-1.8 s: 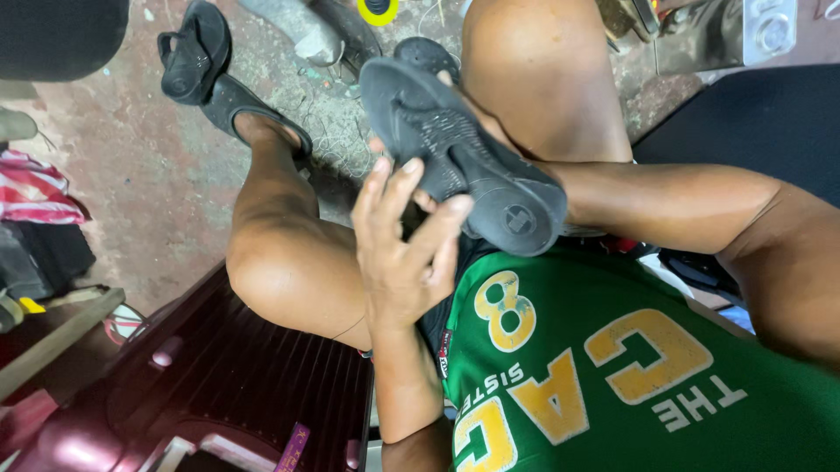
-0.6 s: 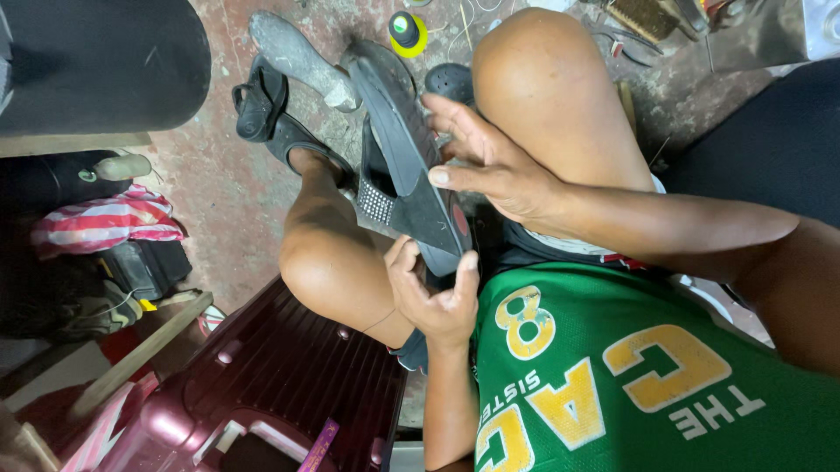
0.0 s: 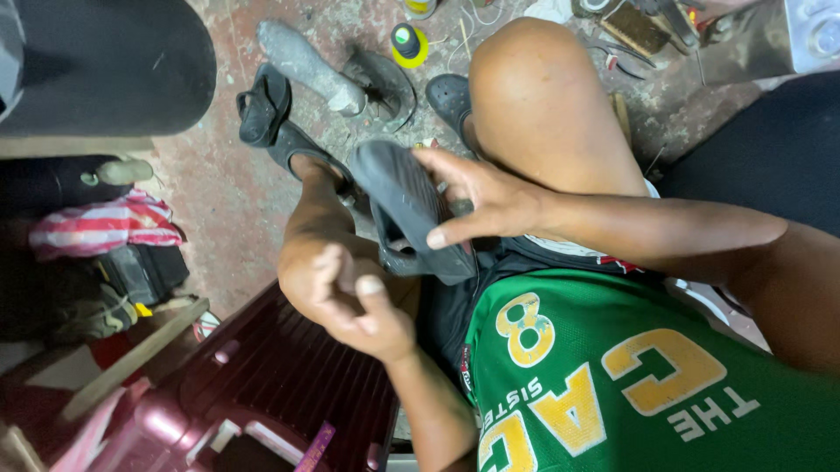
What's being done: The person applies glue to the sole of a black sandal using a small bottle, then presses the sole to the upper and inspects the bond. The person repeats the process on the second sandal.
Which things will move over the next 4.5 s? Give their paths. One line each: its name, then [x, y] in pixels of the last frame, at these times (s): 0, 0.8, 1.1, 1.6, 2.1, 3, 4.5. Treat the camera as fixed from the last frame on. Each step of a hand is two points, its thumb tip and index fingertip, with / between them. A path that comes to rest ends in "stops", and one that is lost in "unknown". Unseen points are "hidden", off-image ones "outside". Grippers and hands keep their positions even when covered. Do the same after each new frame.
black sandal with studded strap: [409, 212] [422, 268] [431, 200] [438, 196] [394, 192] [382, 231] [363, 208]
left hand: [372, 273]/[336, 254] [341, 245]/[345, 208] [307, 245]/[300, 214] [441, 254]/[431, 240] [359, 224]/[343, 222] [333, 223]/[346, 228] [346, 226]/[355, 223]
right hand: [435, 243]/[399, 158] [428, 249]/[388, 230] [432, 168]/[393, 200] [444, 144]/[404, 182] [438, 162]/[430, 195] [381, 192]/[376, 208] [451, 112]/[426, 74]

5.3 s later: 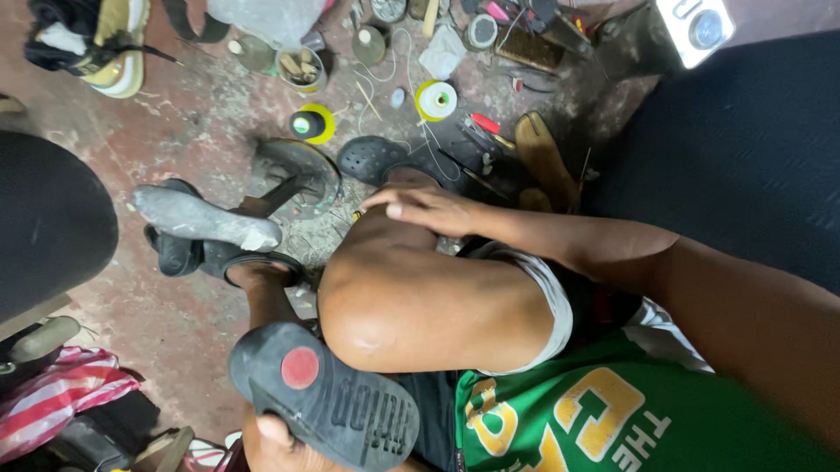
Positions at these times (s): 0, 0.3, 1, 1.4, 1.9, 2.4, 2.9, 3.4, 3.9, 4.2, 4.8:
black sandal with studded strap: [324, 396] [321, 397] [334, 376] [331, 395] [331, 393] [325, 400] [323, 402] [321, 406] [321, 408] [317, 416] [314, 422]
left hand: [253, 406]/[257, 374] [256, 383]/[267, 368] [294, 414]/[315, 413] [303, 429]/[332, 437] [340, 407]/[349, 409] [339, 412]/[338, 404] [341, 414]/[338, 406] [342, 416]/[338, 407] [349, 416]/[337, 410] [362, 413]/[326, 418] [359, 413]/[318, 420]
right hand: [395, 209]/[372, 206] [447, 183]/[448, 183] [480, 151]/[491, 134] [470, 169]/[472, 161] [438, 221]/[437, 222] [412, 384]/[367, 396] [400, 393]/[356, 411] [411, 384]/[360, 401] [420, 381]/[361, 397] [411, 401]/[365, 398] [388, 386]/[363, 390]

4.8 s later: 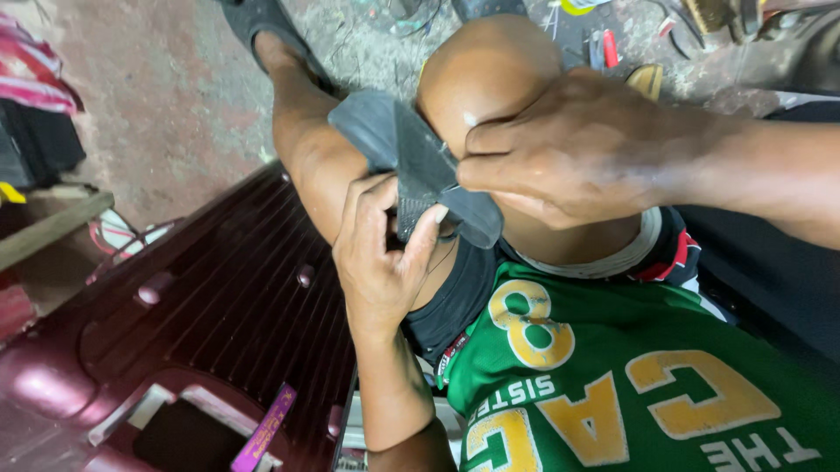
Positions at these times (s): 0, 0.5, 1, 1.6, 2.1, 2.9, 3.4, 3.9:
black sandal with studded strap: [417, 168] [411, 163] [371, 153] [524, 105] [530, 75] [535, 104] [570, 159] [570, 159]
awl with yellow wooden handle: [454, 186] [458, 160] [464, 122] [696, 10] stops
left hand: [441, 206]/[407, 179] [432, 203]/[406, 188] [392, 192]/[370, 195] [356, 280]/[335, 264] [364, 284]/[356, 294] [365, 298]/[360, 297] [381, 301]/[365, 296] [383, 301]/[374, 300]
right hand: [501, 188]/[476, 175] [463, 200]/[459, 167] [573, 236]/[547, 130] [603, 130]/[577, 59] [587, 124]/[590, 46] [593, 172]/[599, 89] [627, 330]/[635, 282] [462, 345]/[430, 302]

